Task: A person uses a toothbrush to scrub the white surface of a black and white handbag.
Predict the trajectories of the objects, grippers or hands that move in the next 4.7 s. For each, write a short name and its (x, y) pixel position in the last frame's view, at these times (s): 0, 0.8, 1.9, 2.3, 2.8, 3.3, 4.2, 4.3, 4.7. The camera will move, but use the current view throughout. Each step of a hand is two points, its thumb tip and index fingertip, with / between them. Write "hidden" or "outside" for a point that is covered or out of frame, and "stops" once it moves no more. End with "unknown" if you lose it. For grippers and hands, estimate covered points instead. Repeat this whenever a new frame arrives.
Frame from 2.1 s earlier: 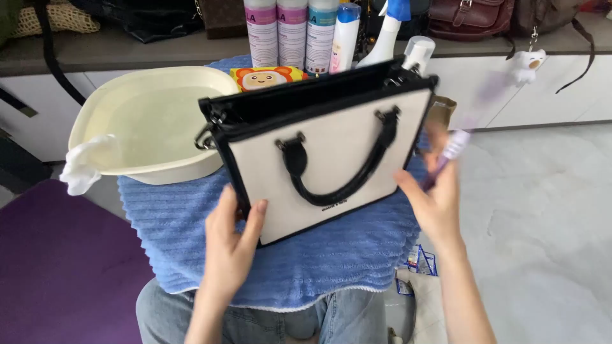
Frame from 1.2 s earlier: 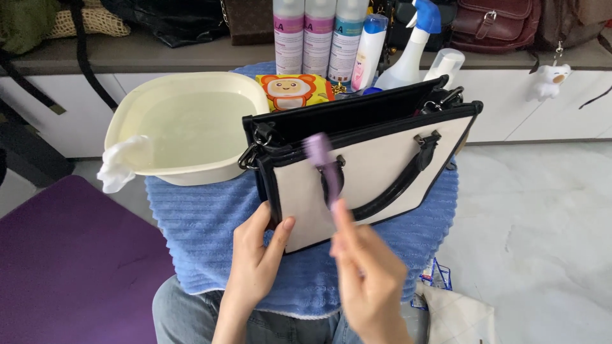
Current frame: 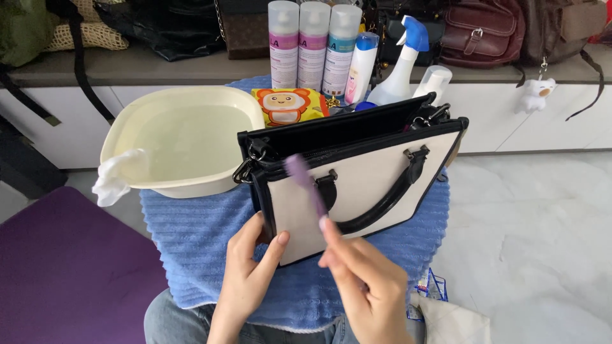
black and white handbag: (352, 182) (348, 182) (332, 179) stops
purple toothbrush: (318, 205) (373, 189) (349, 160) (356, 156) (372, 152) (357, 158) (293, 182) (292, 182) (287, 187)
left hand: (284, 232)/(270, 249) (286, 233)/(280, 243) (274, 223)/(287, 216) (286, 234)/(276, 220) (286, 234)/(284, 211) (287, 236)/(288, 225) (288, 236)/(285, 241) stops
right hand: (329, 256)/(329, 223) (374, 239)/(380, 203) (365, 203)/(357, 167) (371, 192)/(363, 162) (382, 195)/(381, 162) (374, 202)/(364, 169) (325, 229)/(304, 194) (326, 228)/(305, 194) (315, 231)/(298, 200)

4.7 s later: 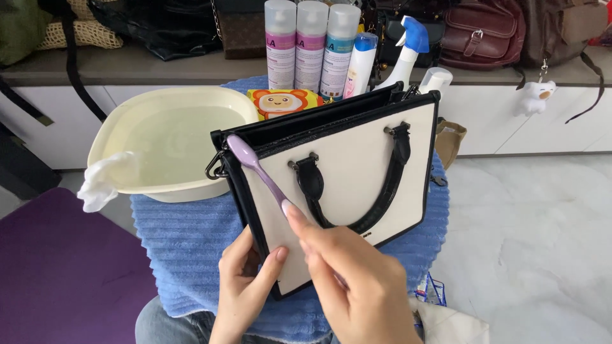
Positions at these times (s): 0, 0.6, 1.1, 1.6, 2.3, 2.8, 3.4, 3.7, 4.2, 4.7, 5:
purple toothbrush: (280, 198) (323, 180) (306, 185) (316, 184) (389, 152) (360, 165) (414, 148) (411, 150) (424, 145) (432, 142) (364, 164)
right hand: (310, 244)/(292, 212) (352, 225)/(333, 192) (337, 233)/(318, 198) (345, 229)/(328, 192) (399, 195)/(399, 157) (376, 210)/(371, 174) (430, 184)/(424, 154) (426, 185)/(417, 158) (435, 179)/(432, 150) (441, 174)/(438, 146) (382, 208)/(376, 173)

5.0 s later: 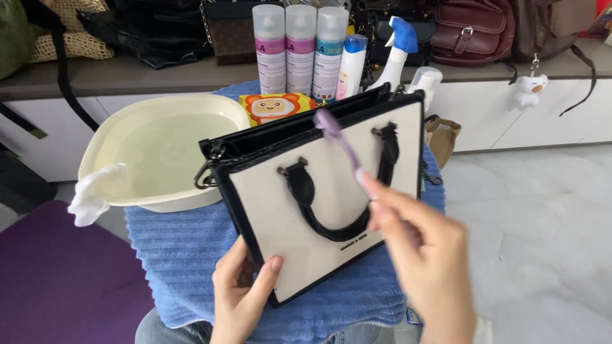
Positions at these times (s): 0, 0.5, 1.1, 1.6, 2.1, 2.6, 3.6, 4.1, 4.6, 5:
purple toothbrush: (357, 169) (345, 175) (331, 181) (273, 206) (423, 147) (320, 189) (268, 232) (291, 216) (289, 179) (281, 171)
left hand: (278, 256)/(276, 253) (279, 257)/(273, 263) (278, 257)/(273, 263) (278, 257)/(274, 264) (278, 257)/(273, 266) (278, 257)/(276, 260) (278, 262)/(274, 265) (278, 261)/(280, 247) (277, 256)/(277, 240) (274, 254)/(273, 229)
right hand: (377, 213)/(369, 177) (367, 217)/(356, 181) (348, 220)/(339, 188) (306, 249)/(284, 218) (432, 177)/(428, 154) (349, 225)/(333, 197) (308, 251)/(284, 239) (334, 227)/(317, 218) (343, 170)/(315, 172) (330, 169)/(305, 165)

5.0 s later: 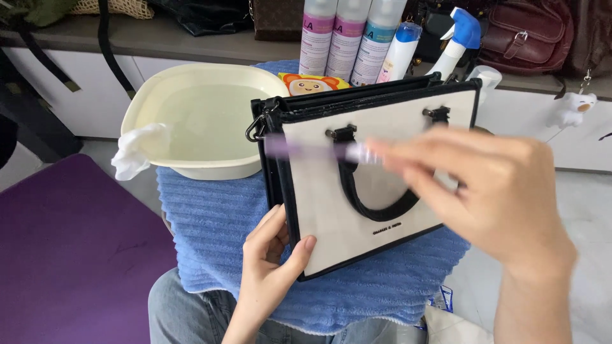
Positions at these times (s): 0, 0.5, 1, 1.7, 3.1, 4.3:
black and white handbag: (368, 177) (364, 173) (367, 171) (375, 178) (400, 193) (378, 173)
purple toothbrush: (342, 151) (341, 151) (349, 237) (347, 241) (451, 180) (357, 173)
left hand: (312, 236)/(313, 211) (308, 240)/(299, 198) (245, 244)/(281, 200) (214, 236)/(291, 202) (313, 243)/(306, 252) (305, 210)/(313, 213)
right hand: (396, 156)/(371, 148) (395, 157)/(366, 146) (394, 242)/(363, 228) (399, 241)/(372, 236) (472, 205)/(473, 183) (377, 212)/(370, 187)

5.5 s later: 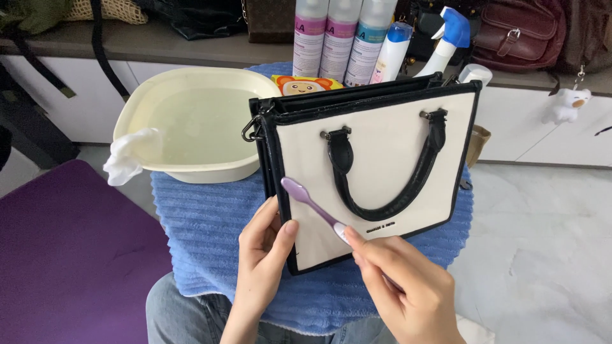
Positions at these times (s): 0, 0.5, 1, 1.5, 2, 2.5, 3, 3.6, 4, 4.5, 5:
purple toothbrush: (333, 223) (331, 199) (338, 177) (314, 202) (323, 198) (327, 176) (305, 194) (335, 185) (332, 193) (310, 218) (338, 204)
left hand: (294, 220)/(303, 202) (295, 220)/(292, 236) (295, 220)/(290, 239) (293, 219)/(305, 208) (294, 220)/(304, 217) (294, 220)/(298, 227) (293, 218)/(293, 234) (294, 219)/(296, 233) (294, 219)/(302, 225) stops
right hand: (362, 251)/(347, 233) (353, 230)/(341, 207) (356, 216)/(346, 188) (330, 246)/(323, 214) (339, 236)/(331, 219) (338, 220)/(335, 192) (320, 232)/(315, 206) (343, 225)/(343, 199) (344, 231)/(340, 205) (325, 249)/(315, 228) (351, 237)/(347, 217)

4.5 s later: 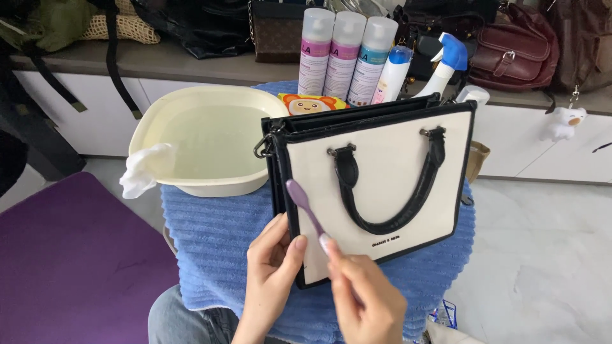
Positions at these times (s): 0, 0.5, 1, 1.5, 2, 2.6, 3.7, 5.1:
purple toothbrush: (320, 233) (347, 220) (331, 236) (338, 238) (341, 235) (350, 231) (339, 218) (316, 187)
left hand: (303, 234)/(311, 239) (306, 237)/(312, 237) (306, 236)/(311, 240) (305, 236)/(303, 249) (303, 235)/(310, 217) (301, 238)/(296, 201) stops
right hand: (335, 264)/(326, 244) (359, 253)/(356, 233) (345, 268)/(337, 248) (355, 269)/(345, 248) (355, 267)/(349, 245) (363, 264)/(359, 243) (351, 252)/(348, 228) (334, 228)/(325, 199)

